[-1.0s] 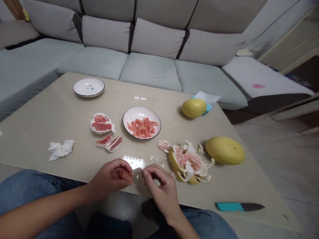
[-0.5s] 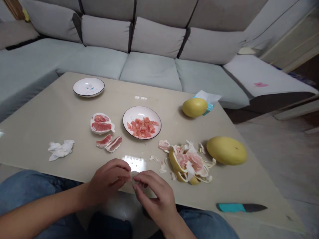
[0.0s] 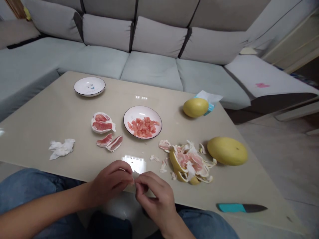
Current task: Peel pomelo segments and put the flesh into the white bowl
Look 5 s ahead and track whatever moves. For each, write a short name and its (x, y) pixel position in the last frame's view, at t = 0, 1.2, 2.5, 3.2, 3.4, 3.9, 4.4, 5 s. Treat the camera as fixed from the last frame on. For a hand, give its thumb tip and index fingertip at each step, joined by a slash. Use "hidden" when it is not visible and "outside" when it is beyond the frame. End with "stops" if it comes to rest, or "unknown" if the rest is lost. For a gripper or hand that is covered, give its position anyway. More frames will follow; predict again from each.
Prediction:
left hand: (127, 180)/(132, 184) (133, 183)/(136, 163) (132, 181)/(136, 167) (128, 186)/(141, 172) (130, 185)/(137, 177) (128, 183)/(133, 179) (128, 180)/(138, 173) (133, 180)/(134, 174)
right hand: (140, 185)/(134, 186) (138, 183)/(133, 186) (138, 186)/(135, 189) (137, 186)/(134, 188) (137, 186)/(133, 189) (144, 180)/(141, 183) (134, 181)/(131, 182) (137, 182)/(134, 183)

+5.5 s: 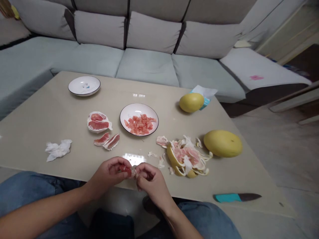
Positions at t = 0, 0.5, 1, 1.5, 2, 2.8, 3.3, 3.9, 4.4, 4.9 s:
pink pomelo flesh piece: (127, 171) (124, 169) (123, 164) (126, 165) (126, 168) (126, 168) (126, 166) (127, 167) stops
left hand: (131, 173)/(129, 167) (129, 173)/(128, 164) (126, 167)/(124, 158) (125, 163)/(126, 156) (129, 170)/(130, 163) (127, 164)/(129, 163) (126, 161)/(128, 162) (127, 164)/(129, 163) (130, 168)/(129, 165) (129, 167)/(129, 165)
right hand: (135, 177)/(136, 176) (131, 171)/(132, 172) (133, 169)/(135, 174) (137, 165)/(136, 168) (135, 167)/(136, 168) (134, 168)/(136, 177) (134, 170)/(140, 177) (135, 171)/(132, 169) (135, 175)/(129, 169) (136, 173)/(131, 170)

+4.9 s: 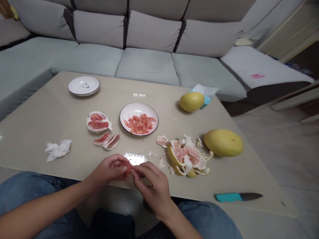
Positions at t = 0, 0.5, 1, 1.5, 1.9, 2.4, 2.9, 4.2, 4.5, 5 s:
pink pomelo flesh piece: (127, 169) (129, 170) (128, 170) (128, 169) (129, 170) (129, 168) (125, 161) (128, 175) stops
left hand: (129, 167)/(129, 165) (130, 175)/(131, 168) (128, 174)/(128, 169) (128, 169)/(129, 165) (129, 170)/(129, 165) (127, 167)/(127, 164) (124, 161)/(128, 155) (129, 177)/(132, 175) (131, 180)/(134, 177) (130, 181)/(133, 176)
right hand: (136, 173)/(131, 170) (137, 174)/(133, 175) (139, 174)/(134, 176) (137, 174)/(133, 170) (136, 175)/(131, 174) (135, 177)/(130, 180) (134, 178)/(129, 181) (139, 175)/(134, 173) (140, 175)/(136, 177) (138, 176)/(133, 175)

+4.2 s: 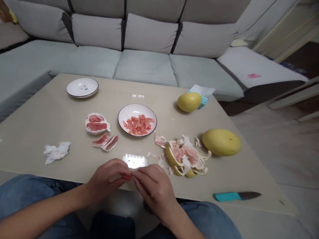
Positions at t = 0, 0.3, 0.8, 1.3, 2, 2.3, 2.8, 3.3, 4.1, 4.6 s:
pink pomelo flesh piece: (127, 177) (128, 178) (128, 177) (128, 176) (127, 173) (129, 177) (130, 174) (127, 176) (126, 182) (125, 183)
left hand: (127, 178)/(130, 176) (129, 181)/(132, 179) (129, 182)/(131, 177) (130, 186)/(131, 174) (126, 180)/(125, 172) (126, 183)/(129, 168) (127, 179)/(128, 174) (129, 177)/(130, 174) (130, 179)/(130, 178) (129, 176)/(129, 176)
right hand: (137, 176)/(132, 174) (138, 176)/(134, 178) (136, 177)/(131, 176) (139, 176)/(135, 179) (165, 153)/(160, 146) (136, 173)/(130, 170) (129, 180)/(129, 171) (134, 178)/(129, 176) (134, 179)/(131, 182) (142, 171)/(139, 174)

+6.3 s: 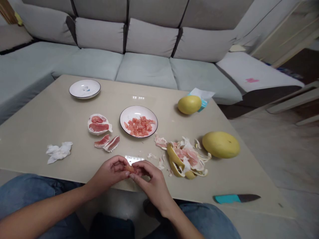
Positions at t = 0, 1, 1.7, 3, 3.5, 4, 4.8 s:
pink pomelo flesh piece: (130, 169) (128, 171) (121, 159) (127, 166) (122, 166) (125, 167) (128, 172)
left hand: (131, 173)/(128, 167) (128, 170)/(129, 170) (124, 164)/(123, 154) (127, 170)/(127, 163) (125, 165)/(123, 162) (126, 166)/(124, 164) (127, 170)/(126, 169)
right hand: (131, 174)/(130, 168) (139, 169)/(133, 167) (144, 133)/(141, 130) (132, 166)/(130, 164) (141, 134)/(141, 133) (127, 172)/(128, 163) (133, 174)/(129, 171)

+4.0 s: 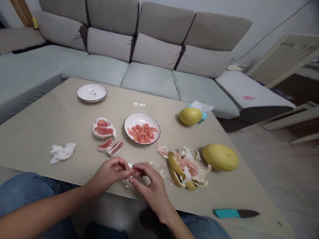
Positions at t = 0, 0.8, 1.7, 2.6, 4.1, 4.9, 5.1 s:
pink pomelo flesh piece: (130, 173) (133, 177) (126, 167) (131, 173) (138, 118) (138, 121) (138, 121)
left hand: (131, 171)/(128, 169) (132, 175)/(131, 174) (127, 164)/(127, 162) (131, 174)/(131, 171) (142, 117)/(141, 117) (120, 129)/(123, 131) (118, 149)/(117, 148)
right hand: (132, 177)/(132, 168) (139, 179)/(134, 176) (138, 163)/(136, 155) (131, 175)/(129, 173) (142, 118)/(143, 115) (170, 139)/(161, 139) (159, 164)/(155, 167)

